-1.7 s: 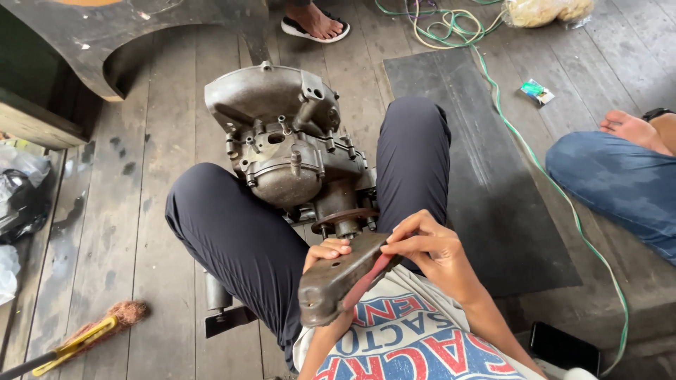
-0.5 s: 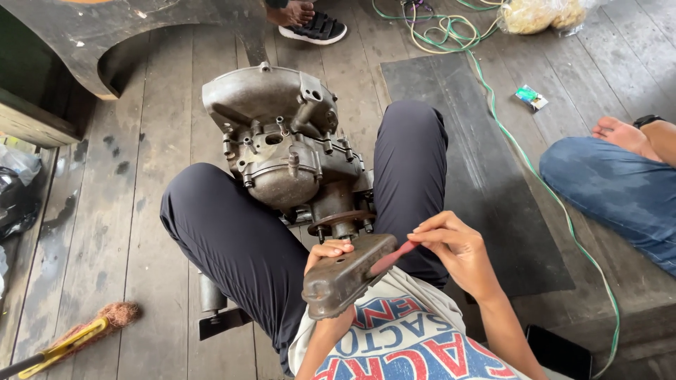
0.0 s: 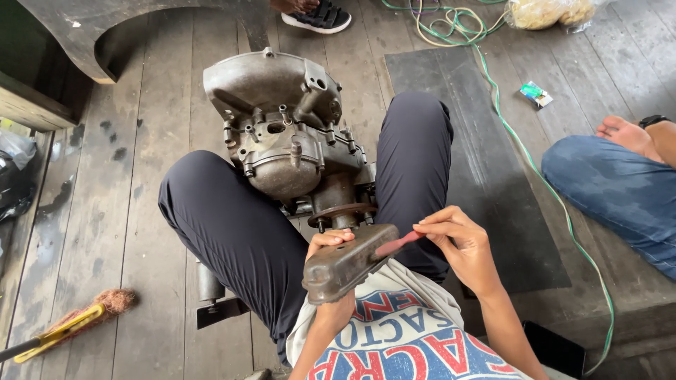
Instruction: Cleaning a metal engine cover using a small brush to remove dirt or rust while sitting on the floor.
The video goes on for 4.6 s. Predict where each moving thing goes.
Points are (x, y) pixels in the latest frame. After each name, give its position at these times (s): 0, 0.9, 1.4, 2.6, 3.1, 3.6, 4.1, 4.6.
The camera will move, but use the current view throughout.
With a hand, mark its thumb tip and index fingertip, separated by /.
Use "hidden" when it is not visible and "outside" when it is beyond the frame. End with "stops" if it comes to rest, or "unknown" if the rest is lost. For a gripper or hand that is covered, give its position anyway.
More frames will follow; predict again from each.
small red-handled brush: (399, 243) (397, 244) (402, 243) (374, 261) (369, 263) (373, 264) (370, 254) (371, 256)
left hand: (352, 257)/(341, 244) (362, 261)/(339, 243) (366, 260)/(342, 241) (353, 264)/(341, 244) (351, 260)/(340, 244) (368, 262)/(347, 247) (351, 250)/(342, 245) (357, 252)/(340, 246)
right hand: (427, 234)/(417, 229) (427, 239)/(416, 233) (432, 242)/(420, 233) (404, 246)/(390, 242) (398, 248)/(386, 244) (403, 248)/(391, 244) (392, 242)/(382, 239) (393, 245)/(382, 242)

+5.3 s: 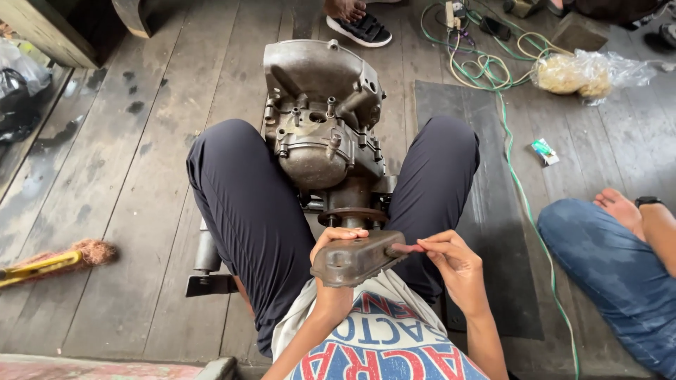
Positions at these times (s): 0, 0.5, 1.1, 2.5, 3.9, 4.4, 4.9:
left hand: (356, 245)/(354, 240) (357, 247)/(355, 241) (359, 248)/(358, 244) (369, 256)/(360, 244) (380, 266)/(364, 242) (356, 260)/(359, 247) (366, 260)/(357, 242)

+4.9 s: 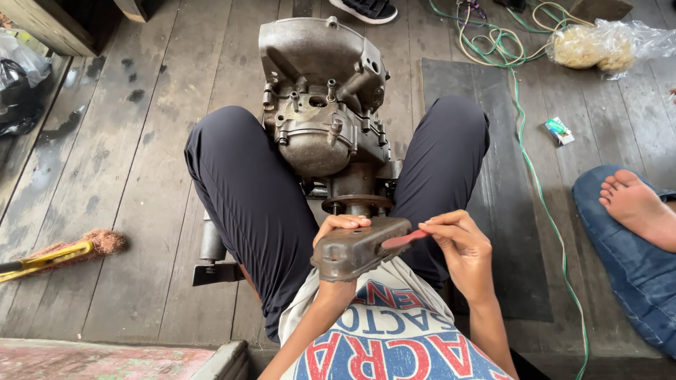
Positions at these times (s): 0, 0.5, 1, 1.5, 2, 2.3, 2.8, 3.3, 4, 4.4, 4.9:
small red-handled brush: (408, 237) (394, 247) (392, 252) (401, 243) (411, 232) (388, 256) (395, 242) (408, 229) (392, 254) stops
left hand: (367, 248)/(357, 230) (377, 254)/(358, 230) (363, 257)/(355, 233) (398, 246)/(365, 235) (344, 247)/(346, 233) (401, 253)/(360, 234) (364, 253)/(346, 233) (366, 252)/(344, 231) (410, 236)/(367, 221) (402, 256)/(359, 235) (397, 254)/(366, 236)
right hand: (432, 230)/(420, 229) (416, 234)/(406, 233) (417, 239)/(407, 238) (424, 233)/(415, 233) (434, 227)/(424, 226) (413, 239)/(404, 240) (419, 231)/(410, 232) (433, 224)/(424, 223) (416, 233)/(407, 235) stops

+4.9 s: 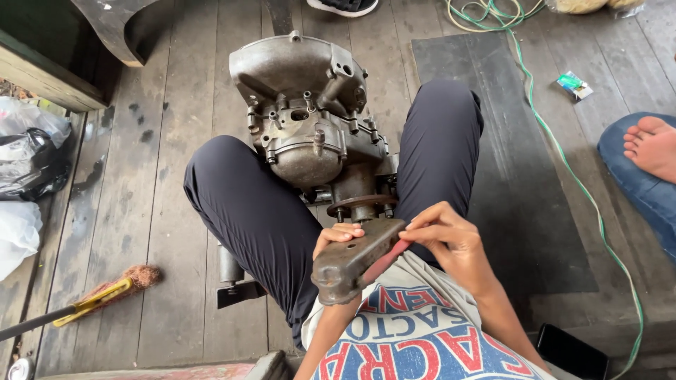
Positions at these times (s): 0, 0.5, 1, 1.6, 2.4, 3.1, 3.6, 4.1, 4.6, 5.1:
small red-handled brush: (389, 258) (398, 241) (412, 231) (412, 235) (411, 228) (398, 242) (398, 242) (395, 243) (397, 244) (410, 246)
left hand: (387, 257)/(356, 242) (408, 235)/(360, 226) (371, 265)/(352, 239) (372, 255)/(352, 236) (357, 251)/(345, 237) (360, 250)/(353, 240) (353, 245)/(351, 241) (356, 241)/(354, 241) (356, 235)/(353, 242) (364, 236)/(355, 240)
right hand: (411, 234)/(403, 238) (422, 226)/(413, 228) (433, 221)/(423, 224) (433, 222)/(424, 223) (437, 219)/(427, 219) (425, 228)/(415, 228) (428, 227)/(418, 227) (425, 226)/(416, 227) (426, 225)/(417, 226) (441, 226)/(431, 228)

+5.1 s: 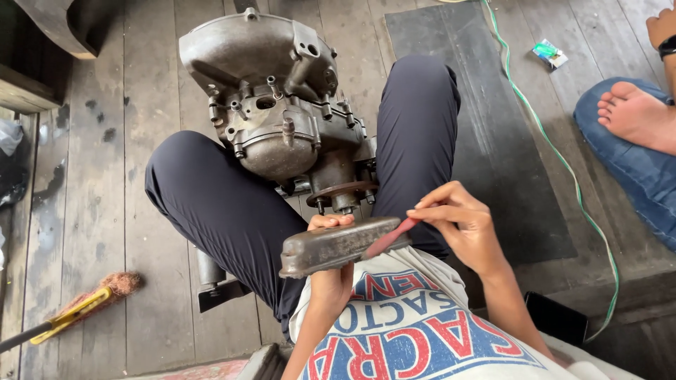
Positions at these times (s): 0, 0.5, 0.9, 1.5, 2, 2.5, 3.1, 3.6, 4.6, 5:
rusty metal engine cover: (342, 247) (367, 250) (371, 266) (366, 268) (369, 263) (369, 256) (368, 266) (365, 250) (360, 256) (364, 263)
small red-handled brush: (392, 235) (410, 247) (397, 266) (406, 215) (411, 229) (405, 286) (419, 213) (398, 264) (381, 278) (392, 271)
left hand: (343, 230)/(334, 235) (390, 245)/(362, 227) (345, 223)/(368, 234) (331, 218)/(384, 223) (335, 214)/(382, 227) (334, 215)/(380, 236) (345, 204)/(391, 212) (343, 205)/(377, 224) (345, 210)/(376, 228) (349, 215)/(383, 232)
right hand: (422, 212)/(412, 215) (434, 215)/(425, 221) (423, 227)/(412, 235) (436, 202)/(429, 201) (448, 203)/(434, 215) (431, 257)/(420, 261) (453, 207)/(442, 202) (427, 240)/(417, 243) (413, 257)/(398, 255) (431, 241)/(417, 240)

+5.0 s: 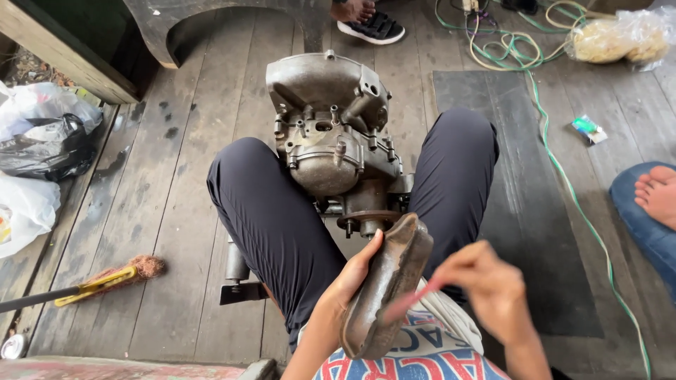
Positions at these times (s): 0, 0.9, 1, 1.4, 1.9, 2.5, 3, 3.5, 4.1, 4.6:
small red-handled brush: (414, 297) (423, 268) (430, 255) (448, 235) (445, 273) (455, 269) (471, 272) (473, 272) (474, 273) (493, 258)
left hand: (379, 237)/(408, 259) (372, 225)/(393, 259) (371, 227)/(391, 259) (369, 231)/(391, 238) (360, 230)/(378, 231) (358, 231)/(382, 229) (346, 236)/(376, 229) (345, 241)/(379, 240) (344, 246)/(378, 243) (347, 247)/(380, 245)
right hand: (457, 275)/(443, 271) (457, 251)/(442, 257) (469, 242)/(451, 251) (483, 235)/(473, 229) (479, 268)/(472, 258) (490, 265)/(488, 257) (508, 263)/(510, 264) (508, 263)/(513, 265) (510, 263)/(516, 266) (531, 253)/(537, 255)

